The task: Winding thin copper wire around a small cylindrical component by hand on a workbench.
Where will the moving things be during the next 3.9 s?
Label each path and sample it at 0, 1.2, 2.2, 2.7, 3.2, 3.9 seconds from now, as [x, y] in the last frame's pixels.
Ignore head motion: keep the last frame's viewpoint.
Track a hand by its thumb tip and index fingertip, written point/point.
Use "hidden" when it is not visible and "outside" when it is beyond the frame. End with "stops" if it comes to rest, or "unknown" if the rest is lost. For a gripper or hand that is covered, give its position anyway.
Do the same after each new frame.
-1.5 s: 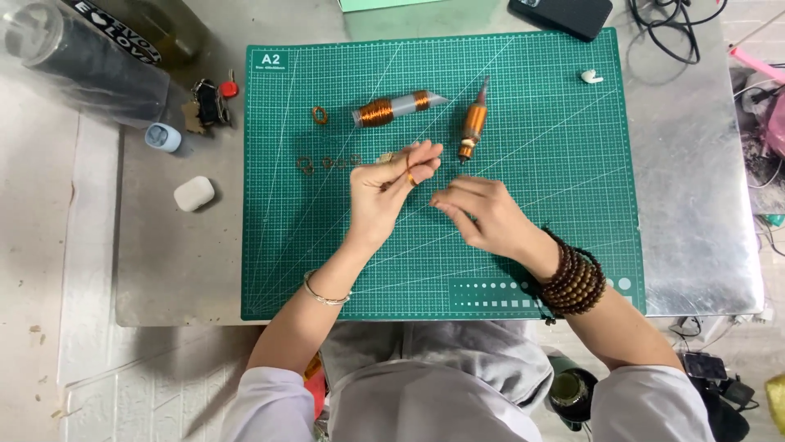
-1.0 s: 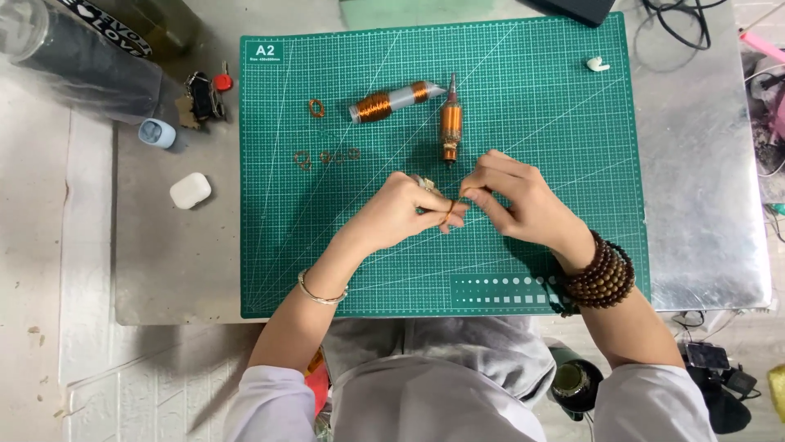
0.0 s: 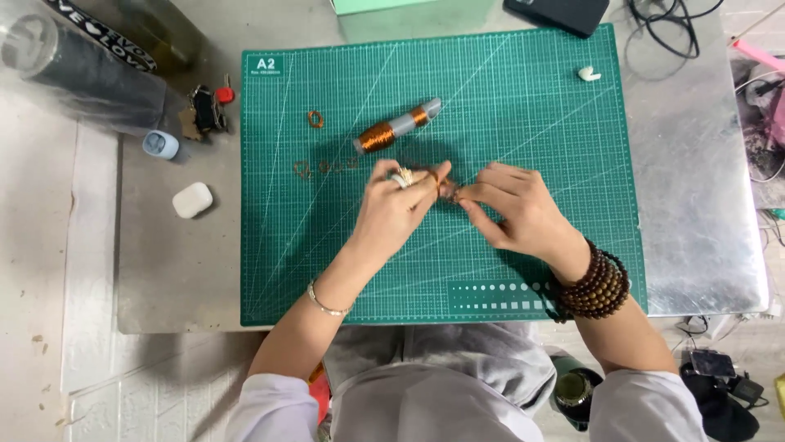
small copper wire coil: [435, 183] [386, 178] [404, 165] [336, 159] [374, 171] [408, 174]
pointed copper-wound spool: [446, 189] [431, 214] [445, 220] [445, 220] [464, 196] [467, 191]
left hand: [441, 186]/[448, 179] [409, 176]/[416, 152] [406, 166]/[416, 158] [349, 139]/[366, 131] [388, 158]/[401, 153] [420, 163]/[424, 143]
right hand: [459, 201]/[454, 205] [433, 194]/[423, 201] [480, 145]/[472, 165] [493, 134]/[490, 150] [498, 160]/[481, 124] [416, 190]/[411, 180]

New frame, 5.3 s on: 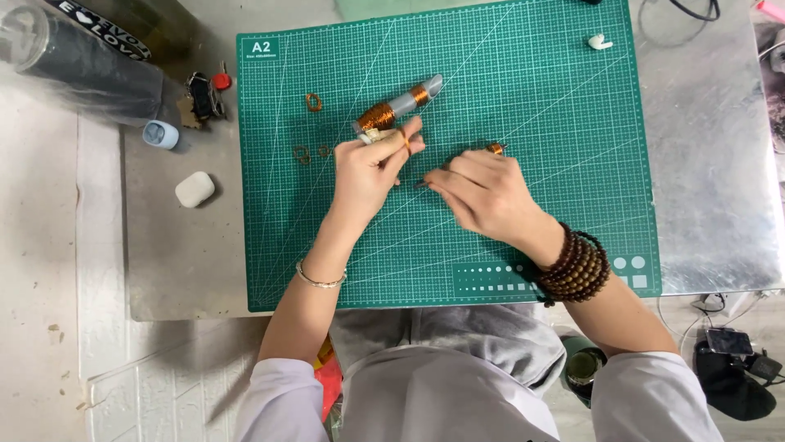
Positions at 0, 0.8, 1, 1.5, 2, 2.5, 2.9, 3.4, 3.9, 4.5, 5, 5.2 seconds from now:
small copper wire coil: [406, 144] [400, 151] [412, 144] [424, 175] [404, 148] [406, 146] [420, 151] [423, 158] [425, 157] [437, 149] stops
pointed copper-wound spool: [472, 161] [472, 161] [472, 161] [470, 193] stops
left hand: [411, 147]/[421, 128] [411, 153]/[424, 128] [414, 146]/[427, 126] [434, 179]/[448, 169] [420, 150]/[425, 128] [424, 145]/[425, 121] [431, 144]/[437, 124] [419, 147]/[442, 151] [411, 153]/[418, 181] [427, 144]/[440, 163] stops
right hand: [432, 181]/[426, 181] [429, 173]/[422, 182] [427, 175]/[419, 179] [442, 142]/[434, 148] [441, 140]/[431, 138] [425, 163]/[425, 151] [423, 164]/[424, 159] [433, 167]/[431, 165] [444, 156]/[427, 141] [447, 148]/[438, 145] stops

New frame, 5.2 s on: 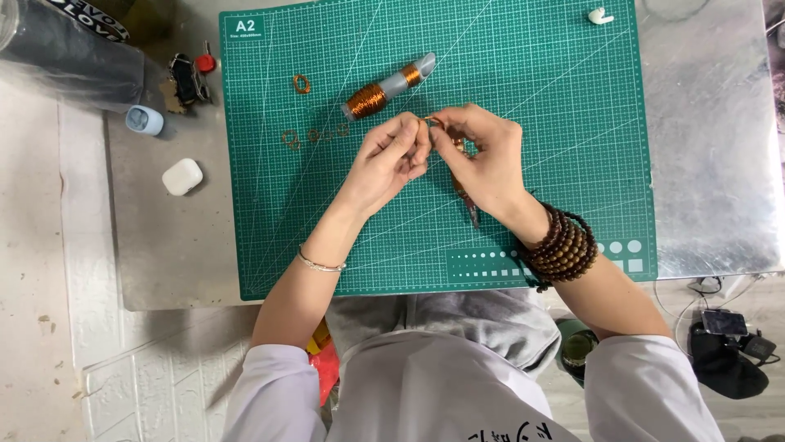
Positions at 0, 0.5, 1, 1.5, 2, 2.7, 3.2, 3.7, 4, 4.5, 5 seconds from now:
small copper wire coil: [430, 128] [428, 128] [434, 131] [431, 135] [424, 123] [412, 125] [368, 115] [357, 101] [353, 97] [390, 101] [431, 155]
left hand: [415, 121]/[429, 144] [415, 123]/[434, 138] [423, 126]/[442, 143] [416, 127]/[437, 144] [404, 122]/[427, 120] [404, 120]/[422, 101] [350, 101]/[376, 88] [354, 101]/[363, 76] [345, 95]/[355, 74] [386, 116]/[397, 94] [426, 158]/[441, 157]
right hand: [438, 125]/[429, 122] [442, 120]/[429, 116] [427, 136]/[421, 135] [436, 136]/[432, 132] [435, 128]/[430, 127] [430, 131]/[424, 142] [416, 148]/[414, 157] [411, 163]/[411, 170] [413, 167]/[410, 171] [434, 140]/[428, 146] [450, 112]/[440, 123]

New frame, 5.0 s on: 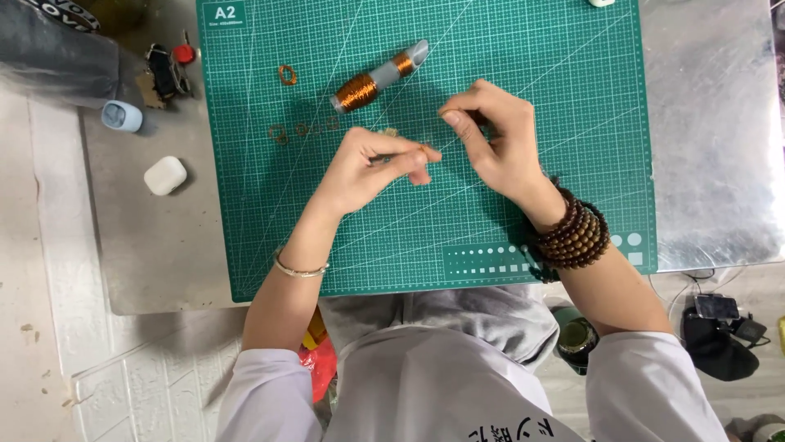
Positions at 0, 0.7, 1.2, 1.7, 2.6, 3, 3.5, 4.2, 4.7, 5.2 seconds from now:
small copper wire coil: [426, 152] [420, 138] [409, 123] [372, 90] [410, 114] [428, 155] [417, 131] [416, 148] [427, 154] [429, 146]
pointed copper-wound spool: hidden [506, 104] [466, 56] [433, 91] [412, 100] [418, 102] [408, 103] stops
left hand: [420, 155]/[437, 153] [416, 142]/[426, 149] [400, 128]/[418, 118] [376, 106]/[382, 85] [402, 133]/[416, 111] [423, 163]/[445, 158] [412, 146]/[434, 131] [404, 139]/[421, 155] [418, 143]/[432, 164] [424, 143]/[439, 155]
right hand: [445, 107]/[435, 118] [436, 127]/[425, 134] [425, 137]/[415, 145] [421, 157]/[410, 165] [433, 140]/[425, 147] [445, 122]/[436, 135] [433, 139]/[415, 138] [420, 176]/[414, 123] [423, 164]/[419, 152] [429, 159]/[428, 151]

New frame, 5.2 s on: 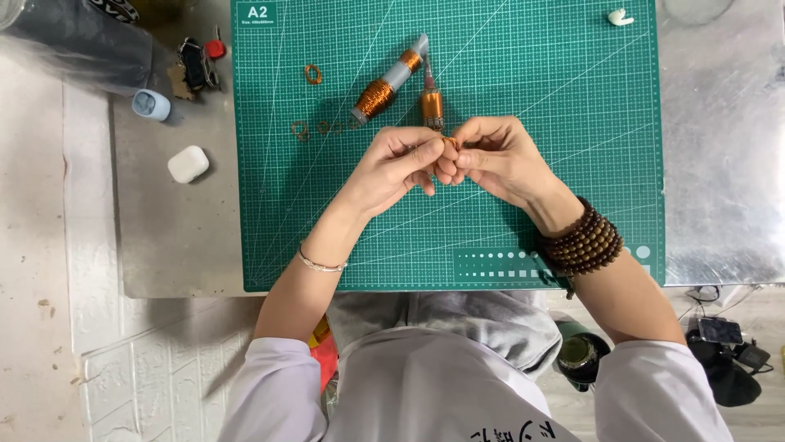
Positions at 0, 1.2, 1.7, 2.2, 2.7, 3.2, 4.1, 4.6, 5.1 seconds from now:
small copper wire coil: [449, 147] [447, 152] [449, 147] [446, 154] [446, 146] [457, 130] [443, 149] [425, 144] [450, 152]
pointed copper-wound spool: [432, 106] [432, 106] [432, 106] [432, 106] [432, 106] [432, 106] [432, 106] [445, 101] [452, 100]
left hand: [445, 144]/[459, 156] [435, 134]/[445, 162] [434, 138]/[444, 163] [445, 142]/[447, 177] [432, 133]/[449, 149] [460, 162]/[464, 124] [432, 133]/[443, 156] [428, 124]/[435, 152] [432, 151]/[460, 148]
right hand: [448, 160]/[447, 153] [454, 156]/[451, 159] [454, 143]/[451, 155] [449, 148]/[447, 165] [455, 140]/[449, 152] [464, 128]/[458, 139] [459, 143]/[459, 162] [470, 125]/[460, 129] [476, 120]/[462, 126]

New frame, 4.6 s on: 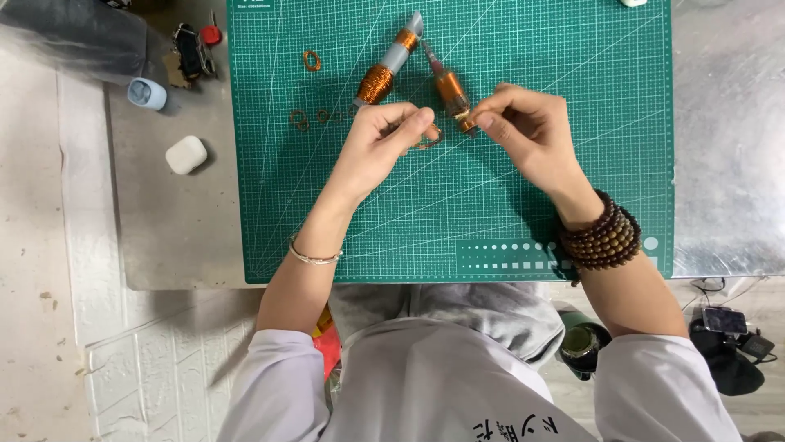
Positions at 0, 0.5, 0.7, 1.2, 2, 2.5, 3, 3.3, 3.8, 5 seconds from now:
small copper wire coil: [428, 135] [455, 143] [457, 145] [453, 133] [421, 94] [376, 68] [377, 82] [423, 105] [421, 102] [432, 115]
left hand: [431, 114]/[439, 142] [436, 142]/[465, 139] [443, 146]/[468, 143] [439, 127]/[456, 137] [409, 98]/[428, 99] [372, 74]/[370, 53] [363, 76]/[380, 82] [416, 110]/[425, 117] [418, 108]/[424, 98] [426, 111]/[439, 108]
right hand: [476, 114]/[464, 119] [481, 110]/[467, 116] [481, 116]/[475, 117] [464, 134]/[452, 133] [481, 114]/[474, 127] [481, 153]/[481, 164] [484, 133]/[475, 131] [464, 121]/[451, 75] [486, 108]/[477, 133] [494, 114]/[474, 108]

